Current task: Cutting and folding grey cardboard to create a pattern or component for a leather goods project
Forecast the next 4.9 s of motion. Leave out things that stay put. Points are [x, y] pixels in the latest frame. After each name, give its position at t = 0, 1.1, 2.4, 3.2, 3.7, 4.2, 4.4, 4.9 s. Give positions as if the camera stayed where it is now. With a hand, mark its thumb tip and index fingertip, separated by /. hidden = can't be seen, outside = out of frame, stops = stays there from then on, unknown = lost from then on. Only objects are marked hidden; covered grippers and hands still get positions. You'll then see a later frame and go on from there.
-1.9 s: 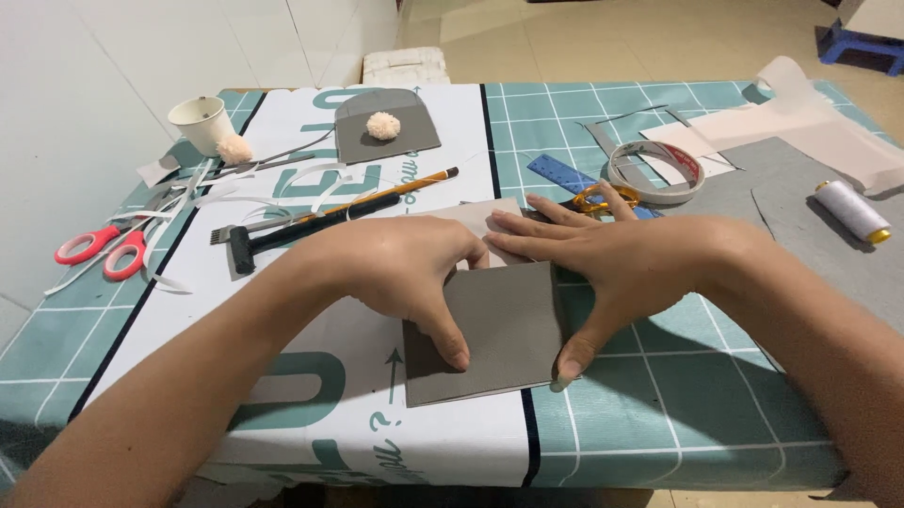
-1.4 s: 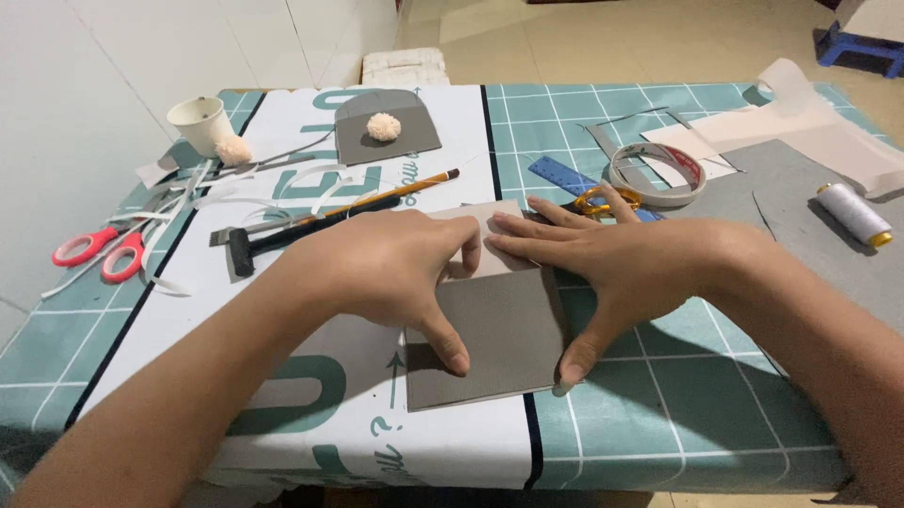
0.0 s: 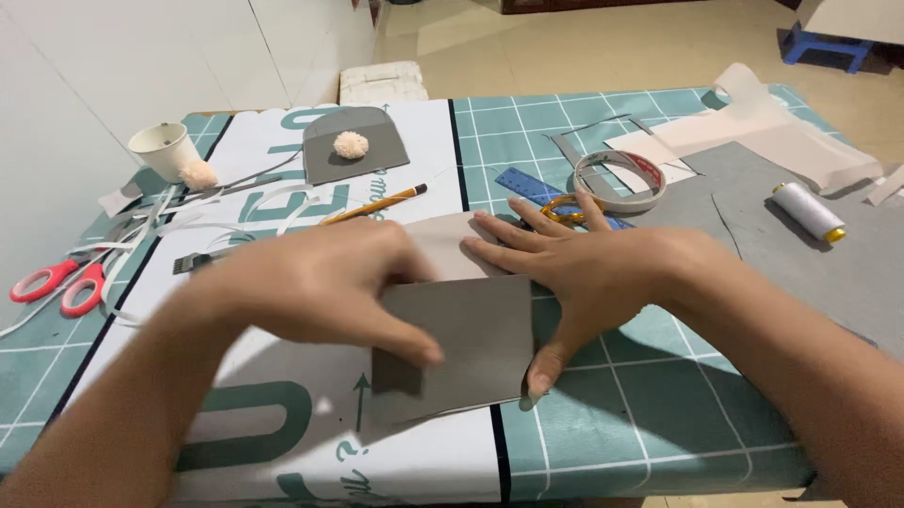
dark grey rectangular cardboard piece: [455, 346] [451, 353] [456, 352] [411, 367] [411, 368] [438, 349] [480, 368] [490, 409]
left hand: [446, 356]/[450, 340] [427, 336]/[363, 355] [425, 339]/[373, 363] [412, 313]/[378, 352] [374, 288]/[364, 324] [396, 345]/[360, 341] [396, 449]/[365, 430] outside/[333, 493]
right hand: [534, 398]/[465, 236] [536, 396]/[464, 236] [496, 213]/[486, 150] [406, 328]/[396, 259] [402, 334]/[384, 277] [453, 214]/[425, 276] [472, 192]/[430, 282] [460, 246]/[419, 268]

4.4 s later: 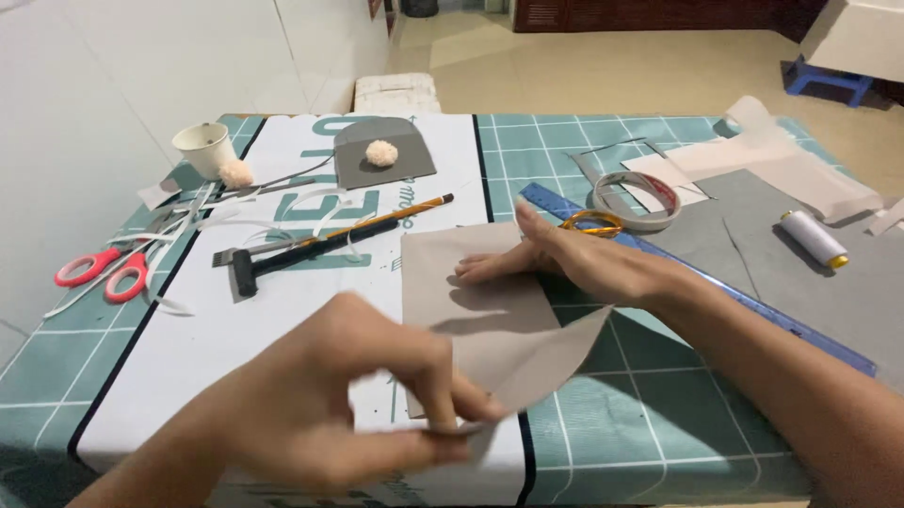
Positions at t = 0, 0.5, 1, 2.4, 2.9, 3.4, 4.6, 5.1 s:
dark grey rectangular cardboard piece: [534, 370] [558, 403] [479, 254] [474, 333] [477, 338] [474, 342] stops
left hand: [458, 439]/[429, 421] [437, 495]/[414, 473] [401, 229]/[369, 215] [416, 364]/[368, 372] [415, 368]/[382, 372] [416, 374]/[375, 378] [414, 377]/[372, 378] [411, 382]/[372, 379]
right hand: [515, 209]/[461, 291] [499, 258]/[450, 277] [543, 208]/[489, 235] [540, 353]/[566, 362] [545, 362]/[597, 354] [540, 363]/[598, 348] [536, 367]/[562, 372] [536, 369]/[556, 375]

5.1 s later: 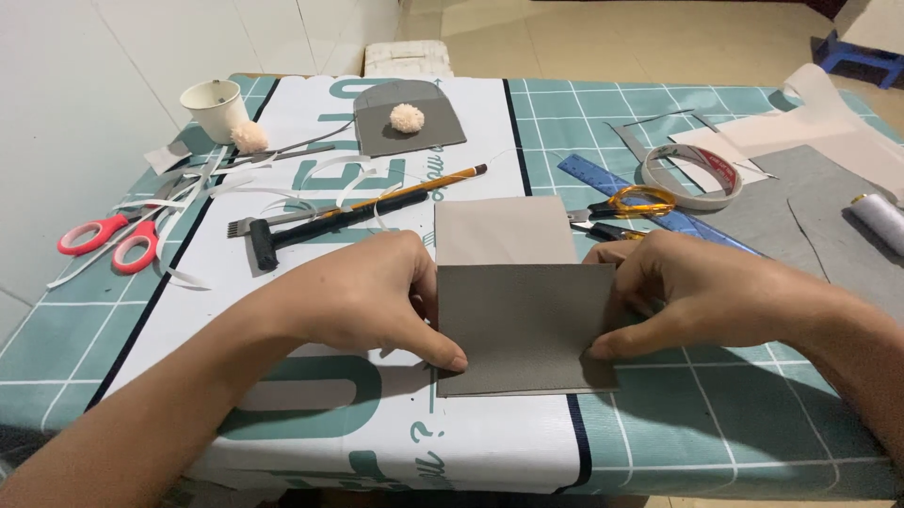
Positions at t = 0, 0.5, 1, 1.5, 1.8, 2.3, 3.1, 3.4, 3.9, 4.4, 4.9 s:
right hand: [591, 357]/[613, 364] [593, 356]/[663, 341] [615, 359]/[613, 366] [600, 356]/[635, 360] [598, 358]/[646, 353] [592, 366]/[632, 364] [590, 365]/[637, 361] [591, 365]/[648, 355] [592, 365]/[638, 367] [591, 364]/[630, 366] [591, 365]/[650, 357]

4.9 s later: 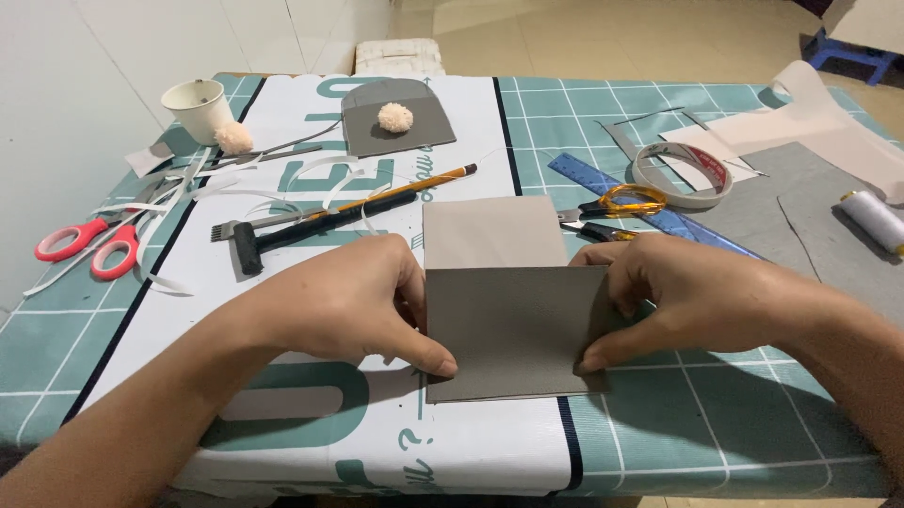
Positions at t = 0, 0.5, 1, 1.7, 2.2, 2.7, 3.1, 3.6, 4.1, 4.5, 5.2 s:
left hand: [451, 374]/[412, 370] [453, 374]/[409, 369] [450, 377]/[412, 371] [449, 375]/[425, 371] [453, 376]/[456, 338] [461, 376]/[461, 307] [471, 290]/[443, 315] [468, 297]/[442, 319] [463, 301]/[453, 316] [572, 287]/[535, 294] [565, 287]/[534, 296]
right hand: [582, 367]/[642, 358] [583, 367]/[644, 351] [581, 366]/[647, 346] [578, 315]/[576, 286] [573, 310]/[573, 299] [568, 313]/[570, 290] [572, 262]/[549, 269] [575, 325]/[544, 263] [572, 351]/[541, 265] [575, 368]/[543, 267] [584, 372]/[548, 263]

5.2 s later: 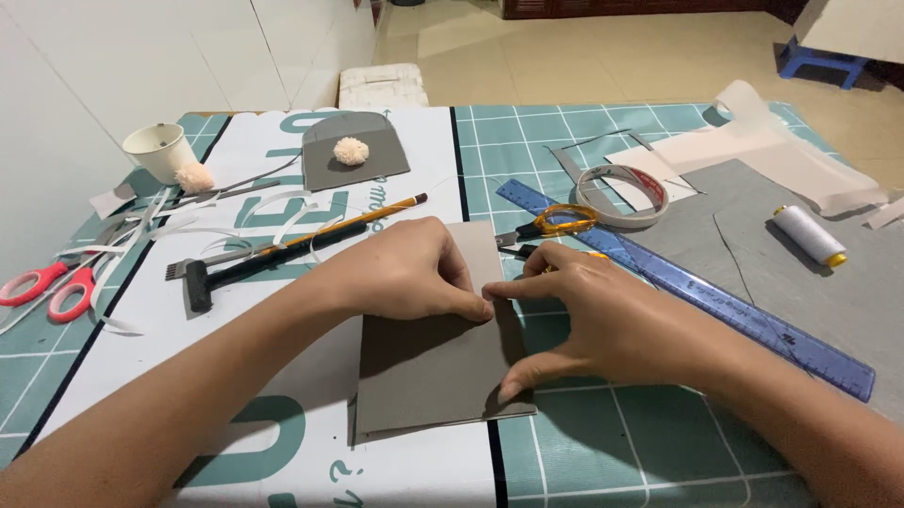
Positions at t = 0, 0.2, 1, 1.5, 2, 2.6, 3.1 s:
dark grey rectangular cardboard piece: [442, 364] [442, 363] [441, 363] [436, 366] [421, 372] [414, 373] [414, 373]
left hand: [489, 314]/[462, 323] [490, 315]/[464, 323] [487, 314]/[463, 323] [468, 315]/[432, 312] [387, 335]/[370, 343] [365, 288]/[337, 287] [390, 305]/[375, 271]
right hand: [504, 397]/[480, 289] [504, 389]/[479, 293] [502, 393]/[486, 281] [449, 408]/[450, 252] [443, 403]/[409, 300] [445, 401]/[399, 313] [434, 404]/[389, 327]

